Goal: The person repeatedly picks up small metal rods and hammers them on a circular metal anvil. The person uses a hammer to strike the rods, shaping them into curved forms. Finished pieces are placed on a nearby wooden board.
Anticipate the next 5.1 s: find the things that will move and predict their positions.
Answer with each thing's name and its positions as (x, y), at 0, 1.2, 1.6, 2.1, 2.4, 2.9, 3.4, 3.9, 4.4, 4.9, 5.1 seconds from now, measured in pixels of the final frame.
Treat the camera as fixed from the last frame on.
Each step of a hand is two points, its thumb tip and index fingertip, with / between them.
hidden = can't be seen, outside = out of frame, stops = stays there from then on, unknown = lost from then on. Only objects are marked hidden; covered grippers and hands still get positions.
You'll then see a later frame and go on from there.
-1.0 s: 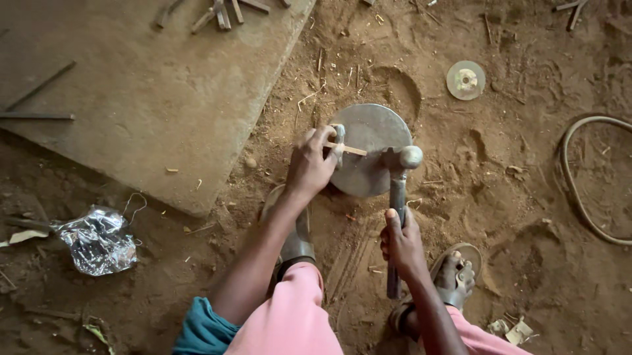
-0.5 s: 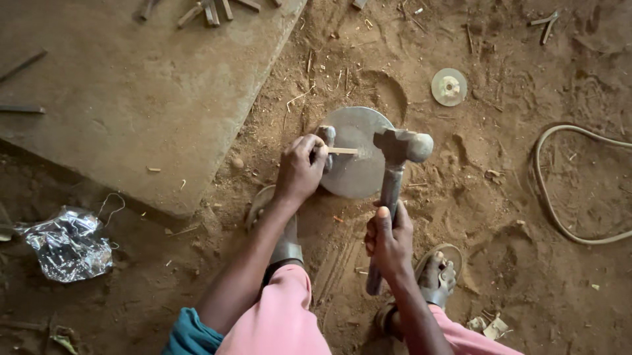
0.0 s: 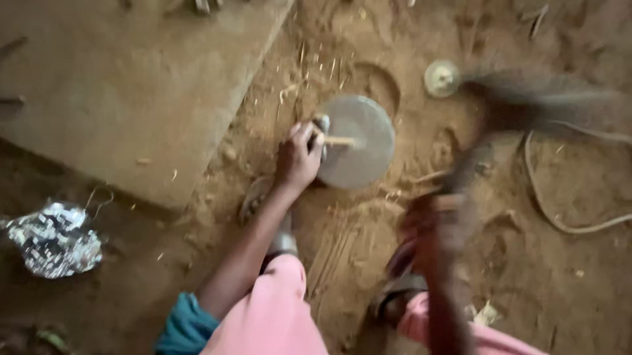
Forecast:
ball-peen hammer: (469, 166) (553, 172) (382, 161) (369, 183) (554, 196) (501, 162) (379, 180) (377, 192) (363, 185) (559, 219) (362, 185)
right hand: (451, 198)/(435, 200) (499, 209)/(470, 199) (378, 188)/(374, 201) (368, 190)/(367, 202) (513, 206)/(478, 198) (477, 192)/(454, 197) (371, 197)/(370, 210) (372, 202)/(372, 215) (356, 197)/(356, 209) (492, 212)/(462, 199) (358, 193)/(358, 207)

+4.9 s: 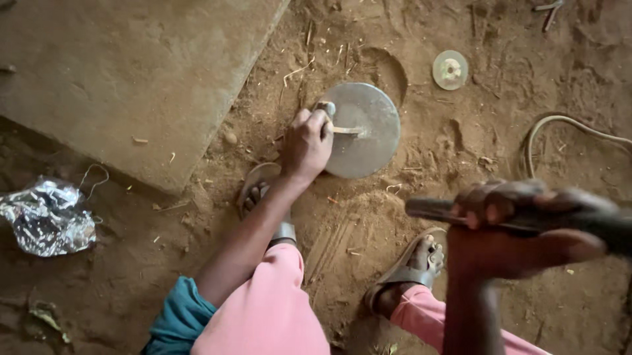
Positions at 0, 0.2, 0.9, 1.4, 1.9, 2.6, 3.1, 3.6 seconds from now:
ball-peen hammer: (583, 222) (369, 176) (376, 186) (375, 187) (379, 183) (390, 181) (388, 178) (379, 187)
short rusty metal rod: (338, 129) (340, 127) (327, 126) (292, 98) (235, 19) stops
straight gray metal rod: (4, 68) (4, 68) (4, 68) (4, 68) (4, 68) outside (83, 124) (310, 116)
left hand: (329, 124)/(324, 125) (330, 124)/(326, 119) (310, 102)/(317, 125) (285, 86)/(285, 95) (118, 80)/(98, 74) (47, 79)/(40, 79) (100, 129)/(95, 140) (287, 126)/(282, 127)
right hand: (510, 211)/(478, 196) (364, 184)/(363, 198) (370, 197)/(370, 211) (369, 194)/(368, 209) (374, 194)/(372, 206) (382, 192)/(381, 205) (379, 191)/(378, 204) (373, 197)/(371, 211)

